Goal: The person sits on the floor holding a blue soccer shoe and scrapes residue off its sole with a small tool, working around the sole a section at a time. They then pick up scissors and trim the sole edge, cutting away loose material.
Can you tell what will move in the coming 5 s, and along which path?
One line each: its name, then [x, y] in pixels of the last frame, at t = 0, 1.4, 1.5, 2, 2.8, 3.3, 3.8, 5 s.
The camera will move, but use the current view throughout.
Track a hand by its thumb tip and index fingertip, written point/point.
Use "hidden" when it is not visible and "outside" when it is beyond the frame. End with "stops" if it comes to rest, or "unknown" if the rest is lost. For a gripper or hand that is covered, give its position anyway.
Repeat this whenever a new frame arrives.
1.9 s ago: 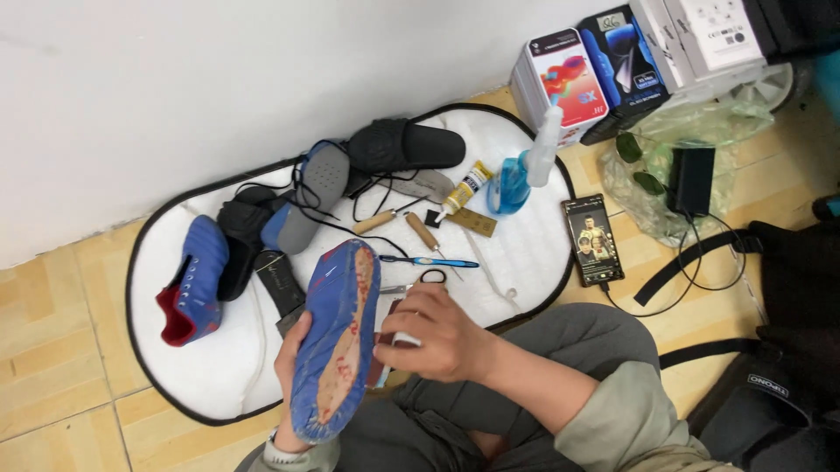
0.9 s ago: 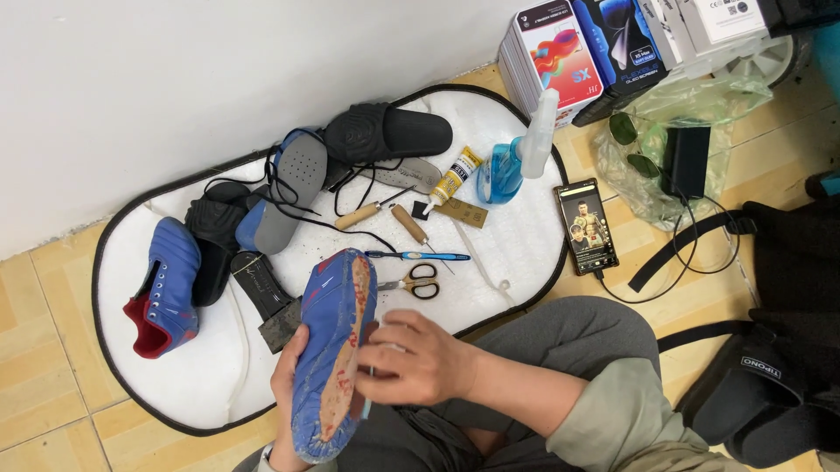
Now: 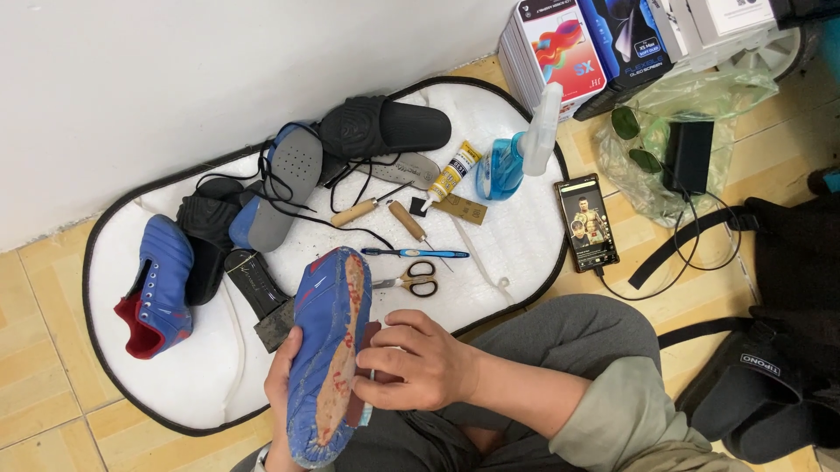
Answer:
small brown sanding block: [364, 375] [363, 348] [372, 300] [370, 329] [371, 351] [372, 352] [387, 288] [369, 332]
left hand: [292, 331]/[338, 326] [294, 327]/[342, 317] [292, 333]/[348, 323] [291, 334]/[345, 324] [290, 331]/[350, 316] [295, 331]/[357, 318] [298, 335]/[359, 329] [289, 338]/[333, 321]
right hand: [364, 383]/[356, 384] [358, 356]/[361, 354] [367, 308]/[369, 307] [375, 323]/[372, 325] [379, 340]/[368, 350] [379, 351]/[370, 358] [388, 298]/[383, 297] [375, 329]/[368, 331]

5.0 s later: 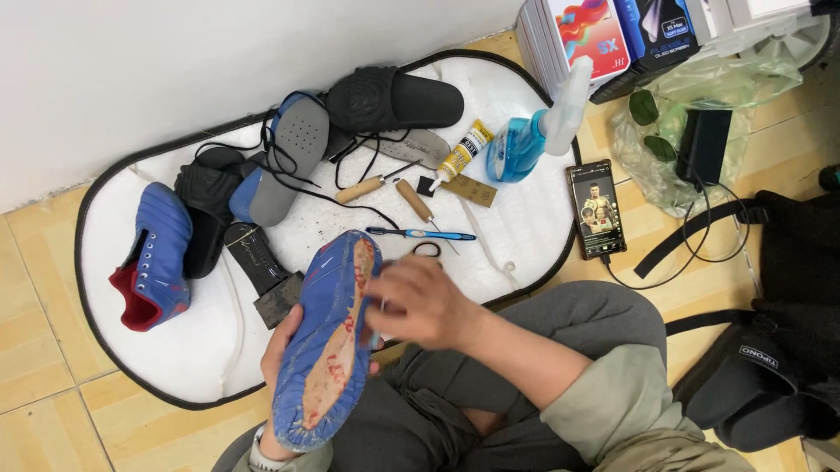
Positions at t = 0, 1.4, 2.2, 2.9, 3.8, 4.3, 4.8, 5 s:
small brown sanding block: [374, 312] [474, 263] [595, 175] [624, 190] [611, 197] [349, 363] [368, 327] [371, 327]
left hand: [290, 317]/[335, 301] [276, 310]/[338, 295] [280, 306]/[339, 293] [281, 308]/[339, 294] [291, 306]/[348, 294] [301, 305]/[343, 298] [303, 305]/[355, 300] [296, 308]/[346, 302]
right hand: [380, 310]/[373, 312] [493, 277]/[482, 266] [602, 165]/[603, 159] [630, 175]/[620, 183] [614, 188]/[608, 191] [360, 365]/[350, 372] [373, 333]/[366, 333] [372, 330]/[367, 333]

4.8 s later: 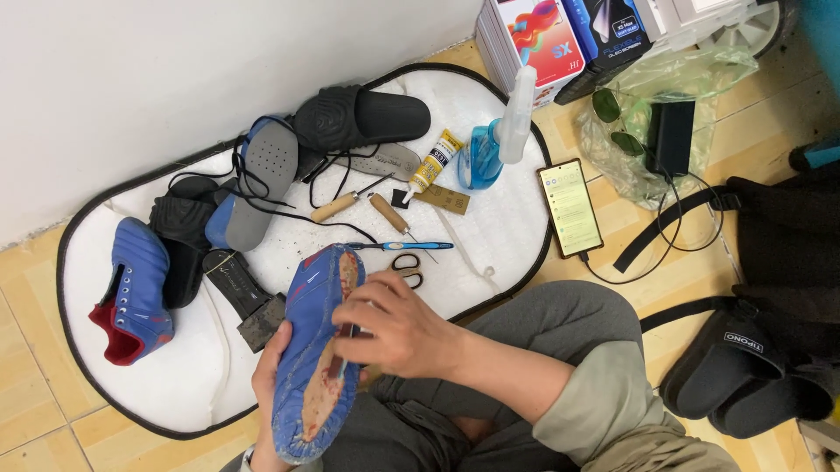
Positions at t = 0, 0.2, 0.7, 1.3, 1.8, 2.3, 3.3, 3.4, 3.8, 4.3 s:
small brown sanding block: [344, 341] [347, 341] [339, 362] [346, 304] [348, 309] [345, 325] [369, 269] [420, 253] [588, 214] [575, 201]
right hand: [349, 346]/[342, 347] [348, 343]/[342, 347] [346, 360]/[339, 362] [355, 313]/[343, 311] [356, 313]/[345, 308] [349, 334]/[339, 325] [369, 271]/[368, 262] [447, 260]/[423, 249] [588, 198]/[586, 195] [575, 187]/[570, 191]

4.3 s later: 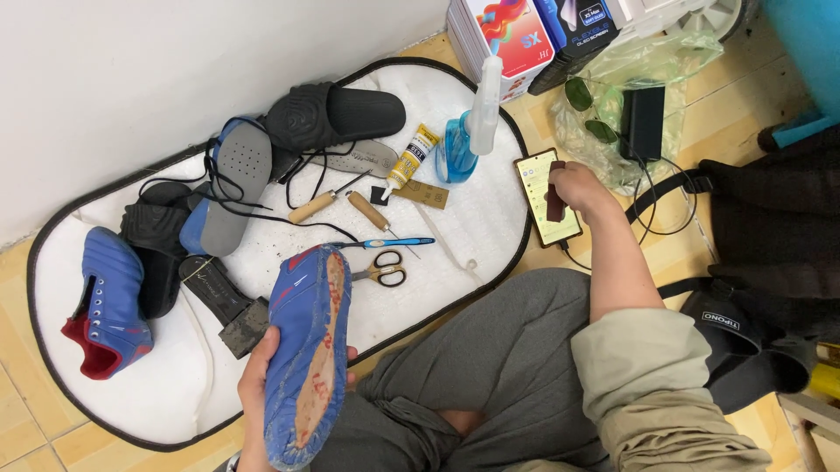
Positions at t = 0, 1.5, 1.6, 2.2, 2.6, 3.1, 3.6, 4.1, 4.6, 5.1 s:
small brown sanding block: [555, 191] [575, 218] [584, 210] [589, 231] [579, 238] [594, 230] [400, 281] [336, 344] [343, 302] [327, 338]
right hand: [555, 178]/[550, 182] [569, 196]/[566, 213] [581, 186]/[578, 212] [581, 213]/[575, 208] [572, 223]/[568, 222] [590, 211]/[585, 207] [421, 293]/[416, 288] [329, 374]/[334, 357] [340, 332]/[335, 324] [332, 352]/[325, 348]

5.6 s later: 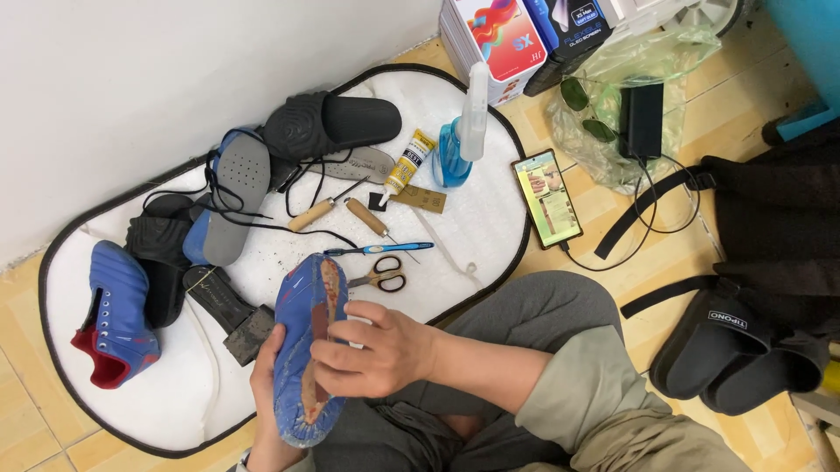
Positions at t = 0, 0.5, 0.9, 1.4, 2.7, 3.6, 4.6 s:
blue soccer shoe with stripped sole: [308, 349] [310, 355] [311, 351] [312, 351] [321, 349] [329, 346] [335, 352]
small brown sanding block: [320, 346] [544, 199] [563, 184] [576, 221] [369, 309] [337, 341] [341, 318]
left hand: [275, 329]/[315, 318] [274, 329]/[328, 323] [277, 327]/[324, 322] [275, 327]/[324, 324] [282, 326]/[339, 317] [294, 329]/[326, 306] [301, 335]/[332, 317]
right hand: [324, 372]/[326, 372] [546, 210]/[549, 202] [565, 191]/[561, 175] [574, 231]/[574, 221] [392, 301]/[374, 297] [340, 342]/[330, 337] [344, 323]/[339, 314]

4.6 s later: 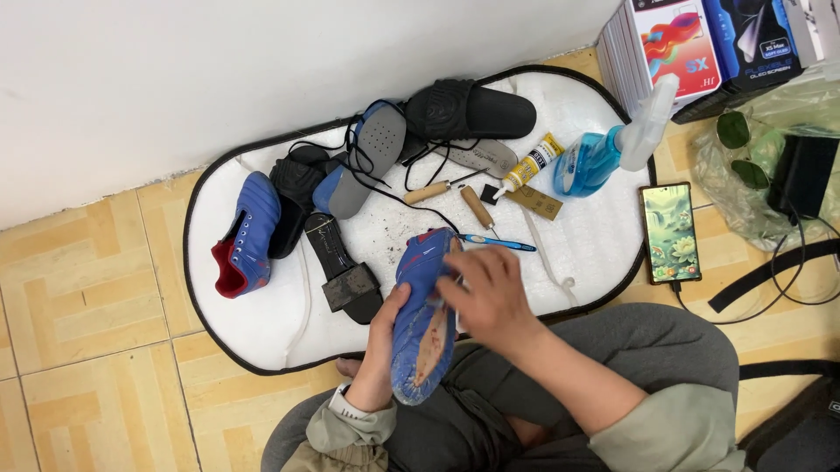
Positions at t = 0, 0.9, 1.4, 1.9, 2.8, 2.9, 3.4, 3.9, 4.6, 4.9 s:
blue soccer shoe with stripped sole: [425, 316] [411, 313] [408, 316] [408, 315] [413, 324] [418, 321] [420, 328] [428, 330] [430, 296] [415, 282]
small brown sanding block: [445, 285] [439, 348] [459, 281] [476, 250] [461, 279] [451, 297] [465, 260] [494, 220] [469, 277] [456, 286]
left hand: [401, 291]/[428, 284] [384, 285]/[432, 283] [382, 287]/[436, 296] [382, 284]/[439, 301] [391, 290]/[444, 306] [391, 295]/[439, 303] [400, 295]/[449, 313] [403, 299]/[435, 296] [425, 303]/[427, 272] [433, 307]/[408, 278]
right hand: [446, 290]/[445, 280] [434, 355]/[433, 354] [464, 278]/[458, 283] [495, 250]/[474, 248] [466, 288]/[457, 287] [455, 309]/[446, 309] [456, 269]/[458, 269] [510, 223]/[488, 217] [465, 288]/[455, 276] [452, 305]/[453, 294]

